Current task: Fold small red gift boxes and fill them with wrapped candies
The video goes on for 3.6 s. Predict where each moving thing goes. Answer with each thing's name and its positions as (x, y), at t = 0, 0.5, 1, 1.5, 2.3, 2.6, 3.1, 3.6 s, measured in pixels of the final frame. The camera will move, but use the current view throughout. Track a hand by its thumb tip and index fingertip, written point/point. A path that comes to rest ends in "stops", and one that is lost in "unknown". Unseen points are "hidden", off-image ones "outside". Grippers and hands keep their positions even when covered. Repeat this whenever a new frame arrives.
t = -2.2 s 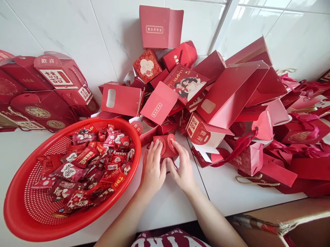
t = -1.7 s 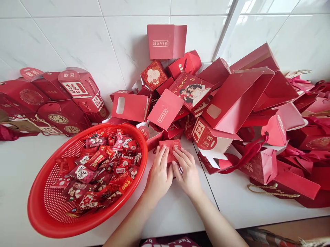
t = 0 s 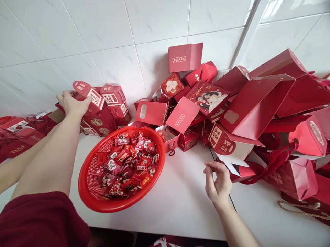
red double-happiness gift box with rounded tabs: (89, 98) (95, 101) stops
dark red satin ribbon: (277, 161) (277, 161) (277, 161) (277, 161) (277, 161) (277, 161) (277, 158) (240, 158)
left hand: (92, 96)/(72, 95) (99, 106)/(72, 100) (107, 109)/(85, 111) (133, 116)/(115, 105) (235, 198)/(240, 198) (201, 169)/(207, 169) (191, 166)/(196, 167) (221, 197)/(222, 159)
right hand: (208, 169)/(209, 165) (203, 166)/(202, 162) (202, 165)/(201, 161) (201, 168)/(197, 163) (222, 161)/(218, 151) (236, 157)/(235, 149) (296, 144)/(298, 147) (232, 200)/(228, 198)

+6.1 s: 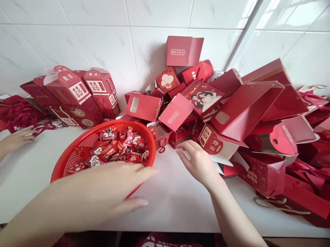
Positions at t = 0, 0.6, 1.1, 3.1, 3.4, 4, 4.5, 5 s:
red tapered gift box with window: (243, 111) (243, 111) (243, 111) (193, 155) (198, 165) (200, 169) (201, 171) (187, 161)
left hand: (152, 203)/(159, 179) (190, 200)/(189, 199) (182, 156)/(179, 160) unknown
right hand: (179, 150)/(177, 150) (259, 117)/(261, 110) (190, 109)/(190, 98) (212, 166)/(216, 162) (205, 169)/(201, 167) (214, 172)/(205, 181) (221, 162)/(205, 164) (203, 165)/(200, 155)

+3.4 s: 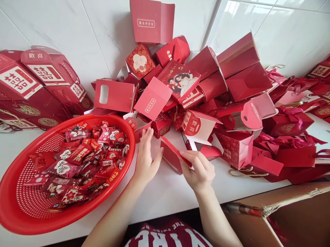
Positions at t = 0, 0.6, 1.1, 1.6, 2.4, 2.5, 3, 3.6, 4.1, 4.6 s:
red tapered gift box with window: (174, 155) (174, 160) (175, 162) (160, 153) (161, 160) (164, 154) (158, 149) (158, 147) (158, 146) hidden
red wrapped candy: hidden hidden hidden hidden hidden hidden hidden hidden (69, 186) (125, 137)
left hand: (162, 149)/(154, 132) (166, 189)/(159, 173) (172, 199)/(154, 183) (167, 175)/(156, 168) (165, 177)/(155, 174) (167, 165)/(158, 166) (164, 158)/(162, 154) stops
right hand: (184, 157)/(180, 156) (191, 159)/(183, 169) (197, 149)/(183, 153) (180, 154)/(175, 145) (179, 164)/(177, 168) (176, 160)/(174, 163) (69, 210)/(69, 210) (82, 193)/(76, 198) (76, 185)/(56, 167) (137, 140)/(118, 132)

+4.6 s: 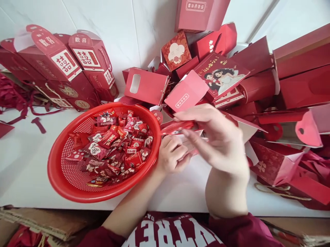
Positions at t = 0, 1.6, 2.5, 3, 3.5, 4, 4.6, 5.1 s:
red tapered gift box with window: hidden (193, 133) (191, 133) (190, 135) (191, 137) (192, 140) (191, 148) (195, 153)
dark red and white wrapped candy: hidden hidden hidden (111, 174) (198, 144) (218, 125) (210, 139) (202, 140)

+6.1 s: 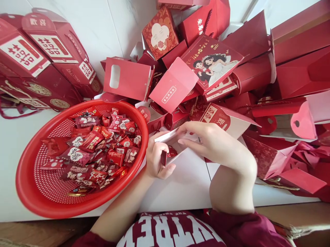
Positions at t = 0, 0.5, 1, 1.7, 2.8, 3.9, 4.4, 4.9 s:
red tapered gift box with window: (173, 148) (176, 147) (180, 147) (180, 148) hidden (174, 144) (173, 150) (177, 136)
small red and white wrapped candy: hidden hidden hidden hidden (149, 156) (179, 144) hidden hidden
right hand: (184, 139)/(178, 137) (138, 149)/(135, 150) unknown

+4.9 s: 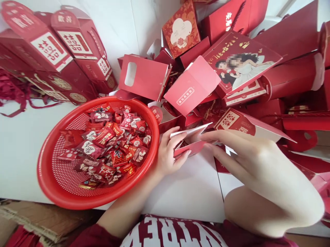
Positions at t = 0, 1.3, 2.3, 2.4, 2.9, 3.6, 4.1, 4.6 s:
red tapered gift box with window: (191, 140) (181, 146) (189, 146) (190, 149) (193, 155) stops
right hand: (213, 147)/(201, 142) (189, 146)/(202, 129) (206, 136)/(198, 133) (208, 135)/(200, 131) (208, 134)/(200, 134) (222, 158)/(205, 147) (205, 146)/(199, 149) (199, 147)/(196, 147)

